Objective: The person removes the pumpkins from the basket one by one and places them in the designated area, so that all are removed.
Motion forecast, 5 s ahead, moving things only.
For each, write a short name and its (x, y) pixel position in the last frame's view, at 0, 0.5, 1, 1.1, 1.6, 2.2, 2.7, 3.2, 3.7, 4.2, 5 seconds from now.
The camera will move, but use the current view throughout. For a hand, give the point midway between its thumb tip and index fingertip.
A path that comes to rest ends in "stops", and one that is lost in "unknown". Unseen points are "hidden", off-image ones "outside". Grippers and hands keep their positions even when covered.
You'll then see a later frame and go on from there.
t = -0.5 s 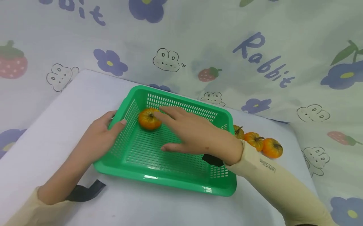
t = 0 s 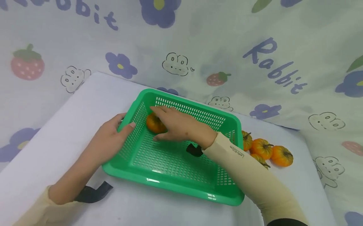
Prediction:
small orange pumpkin: (156, 123) (154, 126) (153, 129) stops
right hand: (147, 123) (147, 126) (148, 129) stops

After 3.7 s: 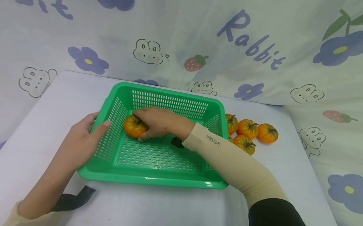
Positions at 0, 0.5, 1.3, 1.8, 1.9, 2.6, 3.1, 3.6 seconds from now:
small orange pumpkin: (135, 126) (135, 126) (135, 126) (135, 126) (141, 127) (259, 138) (275, 152) hidden
right hand: (128, 128) (127, 128) (127, 127) (128, 128) (134, 130) (250, 139) (270, 152) unknown

